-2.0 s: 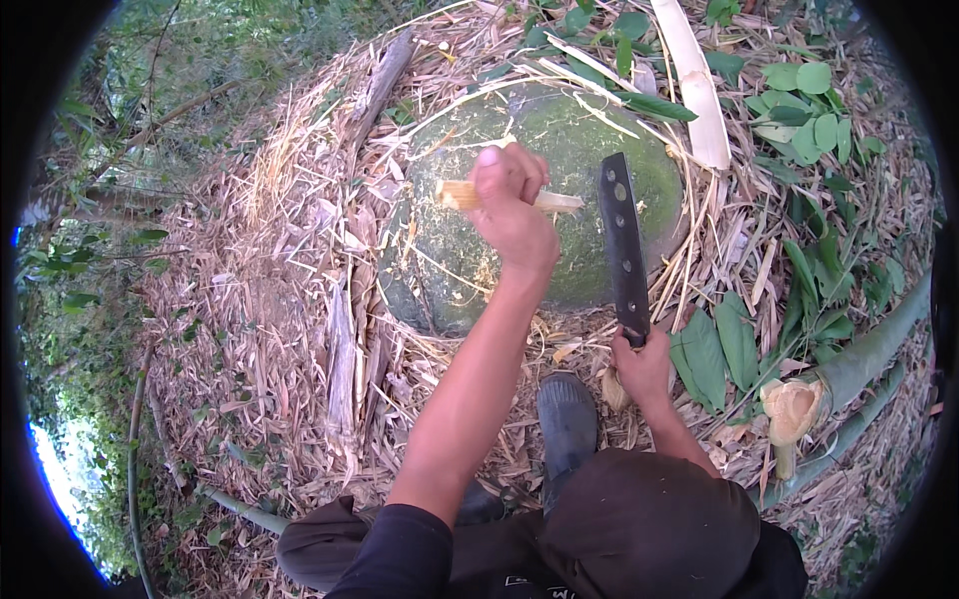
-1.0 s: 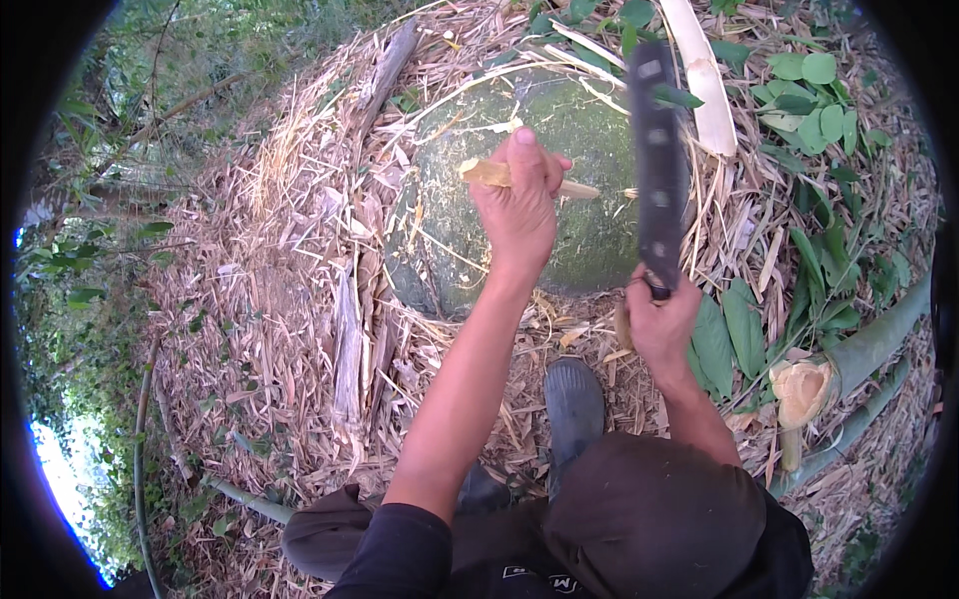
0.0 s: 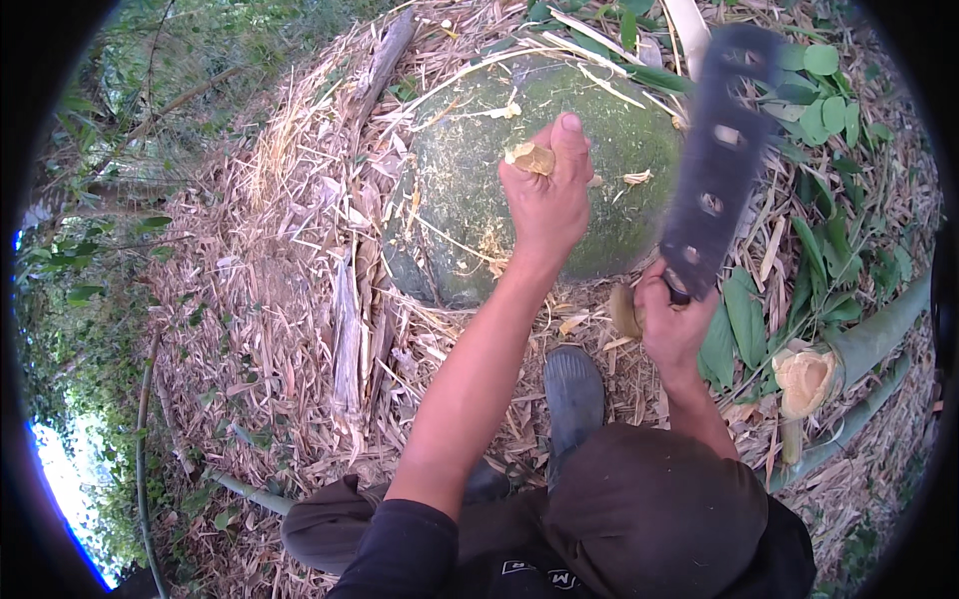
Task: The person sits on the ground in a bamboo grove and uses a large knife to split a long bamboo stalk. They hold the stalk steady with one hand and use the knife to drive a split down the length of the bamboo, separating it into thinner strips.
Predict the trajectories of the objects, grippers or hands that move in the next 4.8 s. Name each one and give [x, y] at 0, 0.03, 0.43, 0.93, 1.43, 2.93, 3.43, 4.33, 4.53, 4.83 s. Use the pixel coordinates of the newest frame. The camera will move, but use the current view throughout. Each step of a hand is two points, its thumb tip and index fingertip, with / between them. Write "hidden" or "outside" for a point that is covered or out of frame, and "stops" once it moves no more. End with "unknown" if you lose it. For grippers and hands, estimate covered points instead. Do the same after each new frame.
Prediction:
large knife with perforated blade and wooden handle: [707, 210] [740, 222] [701, 200] [661, 221] [673, 204] [681, 191] [664, 197] [620, 221] [624, 223] [629, 226]
short pointed bamboo stake: [545, 163] [555, 160] [540, 168] [584, 172] [548, 152] [553, 159] [551, 163] [543, 162] [536, 168] [521, 164]
left hand: [574, 111]/[590, 160] [578, 111]/[592, 159] [548, 108]/[569, 173] [605, 122]/[621, 168] [562, 94]/[580, 153] [570, 107]/[584, 165] [561, 106]/[581, 166] [558, 109]/[579, 161] [547, 113]/[573, 166] [500, 115]/[529, 159]
right hand: [650, 276]/[647, 272] [656, 277]/[653, 270] [646, 267]/[645, 267] [635, 284]/[638, 283] [634, 274]/[635, 273] [643, 269]/[645, 259] [640, 265]/[640, 270] [622, 271]/[632, 269] [618, 281]/[631, 282] [624, 275]/[627, 284]

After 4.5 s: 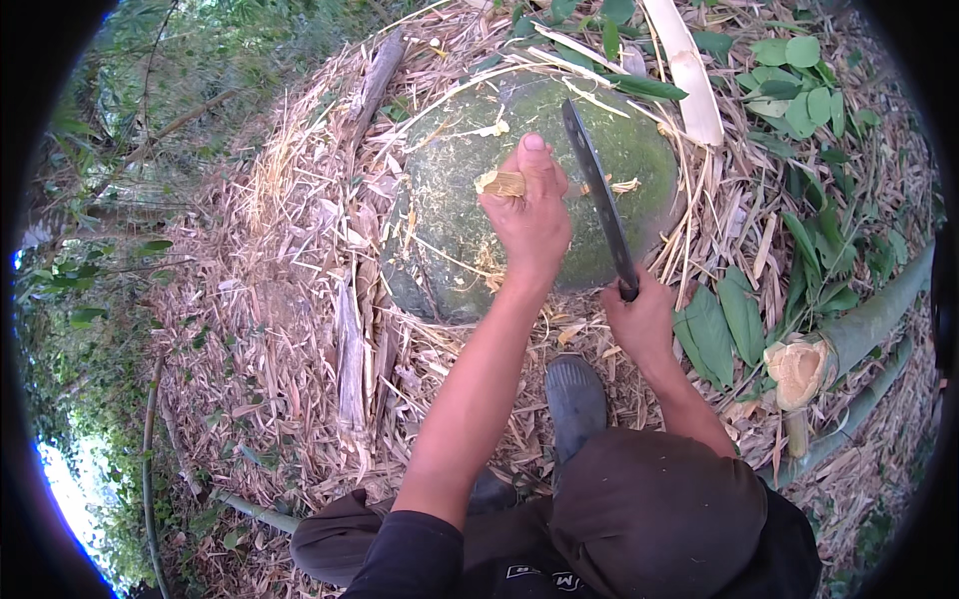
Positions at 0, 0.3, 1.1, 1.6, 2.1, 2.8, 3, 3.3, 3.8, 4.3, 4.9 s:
large knife with perforated blade and wooden handle: [611, 232] [621, 230] [641, 210] [654, 211] [679, 220] [647, 219] [615, 229] [626, 229] stops
short pointed bamboo stake: [518, 186] [504, 184] [549, 183] [526, 188] [541, 197] [538, 196] [534, 197] [537, 202] [526, 211] [519, 211] [529, 218]
left hand: [525, 132]/[554, 182] [481, 137]/[511, 178] [585, 180]/[570, 178] [551, 182]/[540, 189] [574, 194]/[559, 188] [571, 192]/[553, 193] [568, 192]/[547, 189] [567, 196]/[548, 194] [547, 203]/[532, 204] [503, 201]/[503, 192] [529, 213]/[518, 212]
right hand: [609, 289]/[622, 289] [615, 282]/[619, 291] [623, 273]/[628, 272] [630, 274]/[633, 273] [629, 285]/[630, 283] [619, 287]/[627, 282] [610, 287]/[621, 285] [614, 287]/[621, 284] [613, 295]/[624, 287] [603, 294]/[608, 294] [611, 302]/[620, 291]

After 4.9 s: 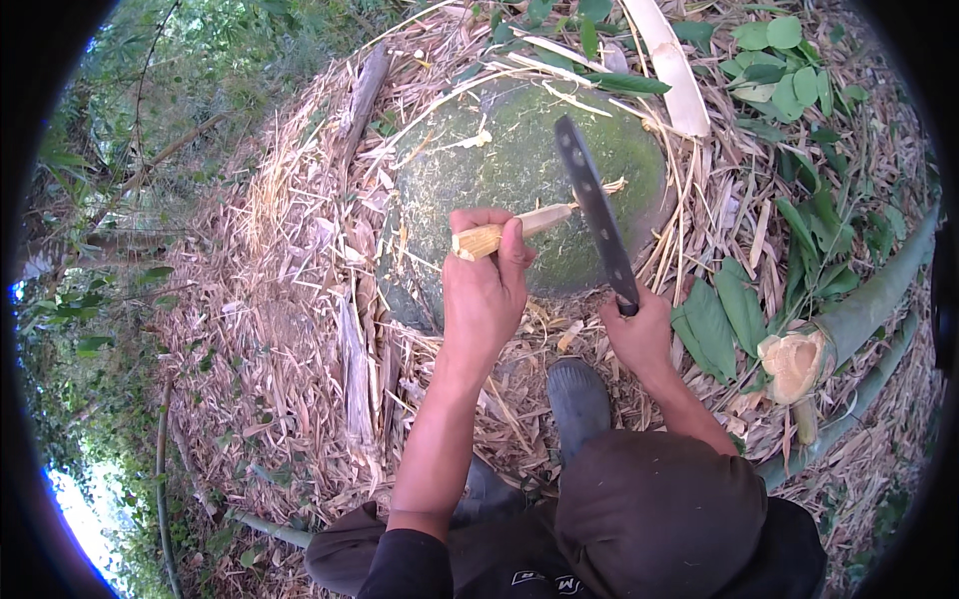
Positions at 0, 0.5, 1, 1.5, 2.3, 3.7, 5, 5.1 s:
large knife with perforated blade and wooden handle: [607, 243] [622, 249] [631, 266] [642, 266] [705, 274] [730, 250] stops
short pointed bamboo stake: [512, 229] [495, 241] [331, 241] hidden hidden hidden hidden hidden
long split half of bamboo stalk: [668, 52] [668, 52] [668, 52] [668, 52] [668, 52] [670, 36] [644, 89] [645, 89]
left hand: [512, 224]/[503, 224] [457, 243]/[464, 234] [375, 243]/[360, 220] [467, 320]/[468, 307] unknown
right hand: [605, 304]/[614, 292] [607, 312]/[606, 316] [621, 316]/[619, 323] [628, 318]/[623, 326] [720, 283]/[737, 303] [707, 114]/[714, 116] [661, 282]/[649, 289] [670, 277]/[671, 279]

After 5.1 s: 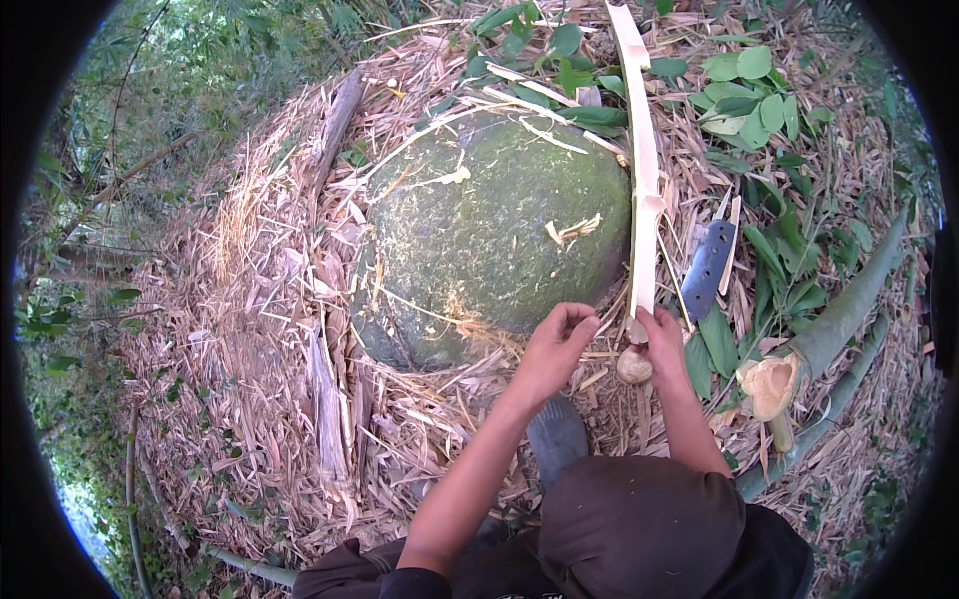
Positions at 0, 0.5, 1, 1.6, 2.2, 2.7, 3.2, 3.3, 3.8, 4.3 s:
long split half of bamboo stalk: [644, 142] [649, 141] [670, 158] [660, 160] [660, 162] [667, 163] [692, 170] [696, 172] [653, 207] [647, 216]
left hand: [591, 319]/[590, 315] [544, 361]/[549, 357] [534, 359]/[540, 355] [519, 362]/[524, 358] [513, 363]/[520, 359] [508, 365]/[515, 361] [510, 365]/[516, 361] [513, 364]/[519, 360] [550, 288]/[559, 298] [612, 290]/[599, 300]
right hand: [641, 306]/[641, 308] [622, 291]/[644, 277] [683, 299]/[677, 284] [681, 287]/[668, 286] [684, 259]/[670, 276] [685, 262]/[660, 281] [682, 283]/[676, 300] [683, 288]/[678, 305] [603, 329]/[596, 353] [577, 343]/[572, 353]

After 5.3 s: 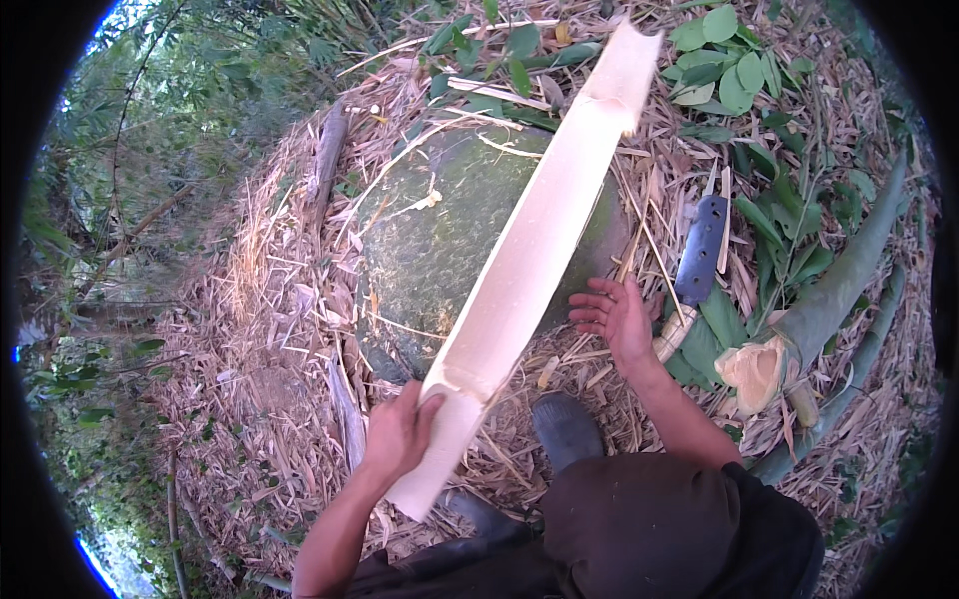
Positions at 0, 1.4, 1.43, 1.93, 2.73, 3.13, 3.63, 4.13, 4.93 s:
long split half of bamboo stalk: [535, 249] [543, 243] [543, 242] [515, 223] [492, 233] [446, 234] [419, 237] [405, 243] [403, 259]
left hand: [436, 400]/[423, 404] [409, 446]/[403, 441] [410, 444]/[405, 440] [410, 432]/[394, 415] [474, 395]/[452, 380] [445, 399]/[436, 395] [398, 388]/[394, 385] [369, 368]/[369, 363] [373, 359]/[378, 355]
right hand: [631, 274]/[588, 284] [526, 303]/[529, 311] [526, 303]/[530, 312] [505, 301]/[512, 303] [490, 310]/[491, 301] [465, 320]/[460, 293] [460, 346]/[458, 314] [479, 347]/[480, 323] [494, 348]/[493, 328]

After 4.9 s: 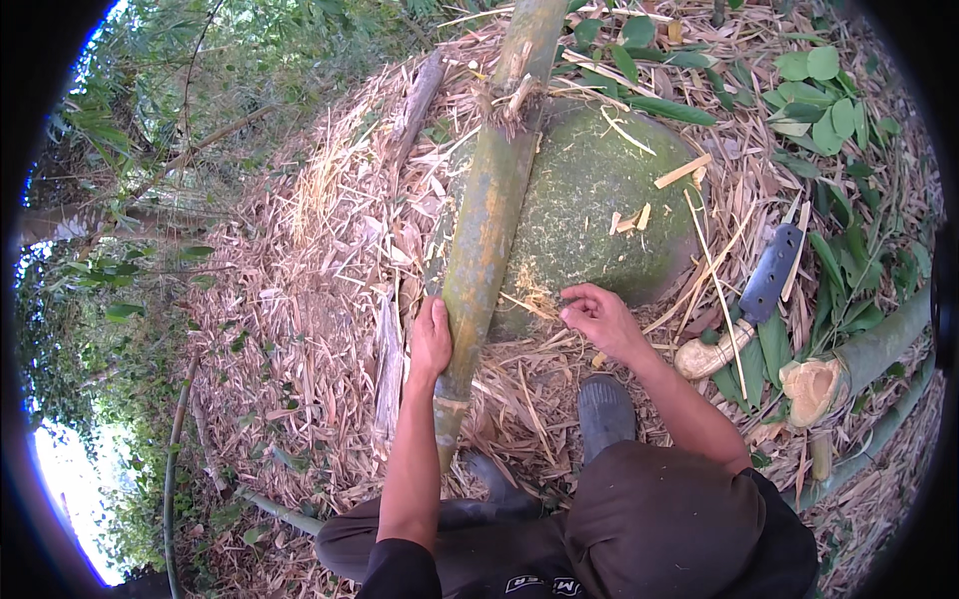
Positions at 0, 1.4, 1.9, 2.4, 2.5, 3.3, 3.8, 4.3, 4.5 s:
large knife with perforated blade and wooden handle: [760, 297] [760, 297] [765, 293] [767, 292] [770, 293] [690, 258] [541, 105] [576, 152] [572, 156]
long split half of bamboo stalk: [490, 210] [489, 242] [483, 236] [476, 244] [474, 249] [463, 271] [452, 296] [453, 288] [457, 287]
left hand: [438, 300]/[443, 298] [478, 386]/[422, 354] [448, 380]/[391, 350] [416, 378]/[370, 363] [415, 378]/[370, 365] [384, 370]/[371, 373] [385, 363]/[379, 366] [382, 359]/[376, 365] [378, 368]/[371, 373]
right hand: [563, 315]/[565, 297] [693, 312]/[700, 299] [727, 326]/[764, 323] [748, 323]/[774, 323] [758, 325]/[765, 320] [686, 347]/[702, 321] [596, 228]/[617, 187] [625, 229]/[641, 212] [627, 235]/[642, 211]

